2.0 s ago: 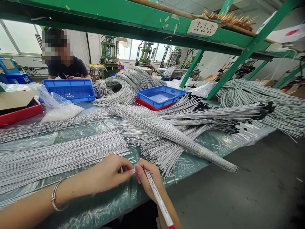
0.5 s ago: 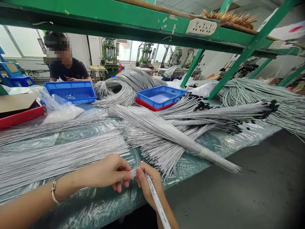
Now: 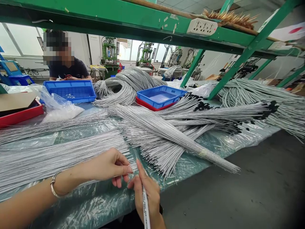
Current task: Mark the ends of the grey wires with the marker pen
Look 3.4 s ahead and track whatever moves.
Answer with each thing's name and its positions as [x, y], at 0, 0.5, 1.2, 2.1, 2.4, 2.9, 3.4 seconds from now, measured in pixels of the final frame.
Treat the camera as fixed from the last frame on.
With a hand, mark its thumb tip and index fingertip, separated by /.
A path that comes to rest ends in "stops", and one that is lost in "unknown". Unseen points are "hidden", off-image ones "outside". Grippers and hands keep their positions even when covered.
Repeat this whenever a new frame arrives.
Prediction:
white marker pen with red end: [145, 205] [141, 208] [171, 206] [169, 206] [170, 206] stops
small bunch of grey wires: [131, 168] [131, 169] [135, 182] stops
left hand: [138, 173]/[127, 182] [137, 173]/[128, 184] [140, 186]/[130, 193] stops
right hand: [138, 177]/[140, 160] [135, 179]/[140, 162] [148, 179]/[145, 188] [147, 179]/[145, 191] [147, 180]/[146, 191] stops

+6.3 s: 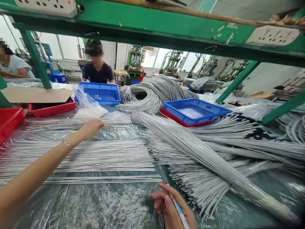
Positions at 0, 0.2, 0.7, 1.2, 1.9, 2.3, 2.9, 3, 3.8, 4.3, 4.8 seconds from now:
white marker pen with red end: hidden [187, 219] outside outside outside outside outside outside outside outside outside
small bunch of grey wires: [129, 180] [129, 179] [137, 172] [153, 201] [161, 205] [160, 207] [159, 203] [158, 203] [158, 207] [159, 208] [159, 194]
left hand: [104, 128]/[104, 130] [120, 168]/[115, 162] [126, 174]/[118, 181] [155, 207]/[151, 213] [175, 215]/[164, 227] [173, 217]/[165, 226] [168, 212]/[160, 221] [166, 210]/[158, 222] [167, 218]/outside [174, 220]/[161, 224] [173, 210]/[161, 214]

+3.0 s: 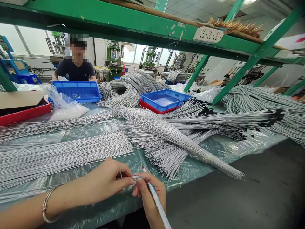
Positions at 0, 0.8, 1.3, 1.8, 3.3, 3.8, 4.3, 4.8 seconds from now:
white marker pen with red end: [158, 202] [157, 204] [161, 203] [156, 206] [172, 205] [172, 205] stops
small bunch of grey wires: [134, 178] [135, 182] [136, 182] [135, 172] [138, 188] stops
left hand: [134, 179]/[129, 190] [136, 185]/[128, 197] [140, 184]/[132, 191] [139, 178]/[132, 184] [141, 183]/[134, 191] stops
right hand: [137, 177]/[130, 178] [137, 177]/[139, 191] [139, 174]/[142, 191] [144, 178]/[142, 162] [148, 180]/[149, 191] [148, 180]/[148, 191] [148, 181]/[148, 192] [148, 181]/[150, 195]

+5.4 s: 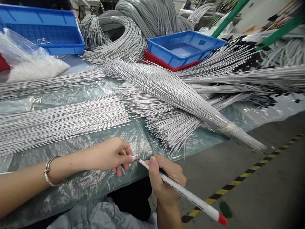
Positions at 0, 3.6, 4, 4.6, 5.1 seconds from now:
white marker pen with red end: [181, 190] [138, 165] [140, 182] [189, 215] [163, 208]
small bunch of grey wires: hidden [71, 97] [103, 167] [123, 175] [126, 170]
left hand: [136, 159]/[130, 164] [48, 105]/[46, 115] [79, 180]/[83, 178] [118, 177]/[110, 189] [120, 175]/[120, 176]
right hand: [149, 158]/[146, 169] [120, 150]/[116, 151] [119, 151]/[111, 161] [158, 160]/[154, 140] [132, 165]/[134, 191]

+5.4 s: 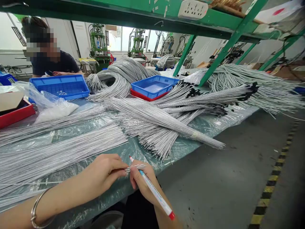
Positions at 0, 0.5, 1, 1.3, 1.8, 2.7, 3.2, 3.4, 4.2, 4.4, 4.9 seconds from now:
white marker pen with red end: [152, 188] [151, 184] [151, 182] [149, 182] [161, 179] [153, 187] [146, 197] [143, 196] [167, 188] [159, 188] [158, 184]
left hand: [126, 169]/[129, 180] [125, 169]/[127, 178] [130, 170]/[124, 179] [127, 170]/[122, 179] [126, 172]/[121, 180] [130, 175]/[120, 189] [132, 167]/[127, 178] [135, 169]/[128, 176] [132, 172]/[126, 179] [132, 175]/[126, 180] [131, 172]/[125, 181]
right hand: [130, 165]/[134, 187] [129, 162]/[132, 176] [128, 161]/[132, 179] [127, 162]/[132, 181] [142, 161]/[130, 156] [129, 165]/[136, 180] [136, 171]/[132, 155] [133, 171]/[133, 155] [155, 171]/[144, 152] [142, 167]/[138, 168] [137, 167]/[136, 174]

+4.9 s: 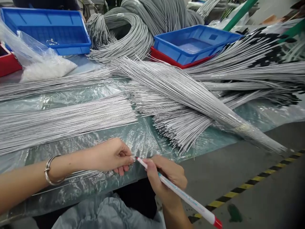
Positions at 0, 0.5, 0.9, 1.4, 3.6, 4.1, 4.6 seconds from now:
white marker pen with red end: [178, 192] [177, 192] [183, 192] [179, 193] hidden hidden [160, 179]
small bunch of grey wires: [132, 158] [132, 158] [132, 159] [132, 159] [69, 82] hidden hidden
left hand: [137, 160]/[127, 169] [135, 162]/[127, 171] [136, 161]/[128, 169] [136, 164]/[128, 168] [64, 92]/[63, 93] [65, 97]/[67, 104] [60, 156]/[65, 162]
right hand: [146, 159]/[144, 167] [146, 159]/[146, 172] [149, 160]/[147, 174] [148, 159]/[144, 172] unknown

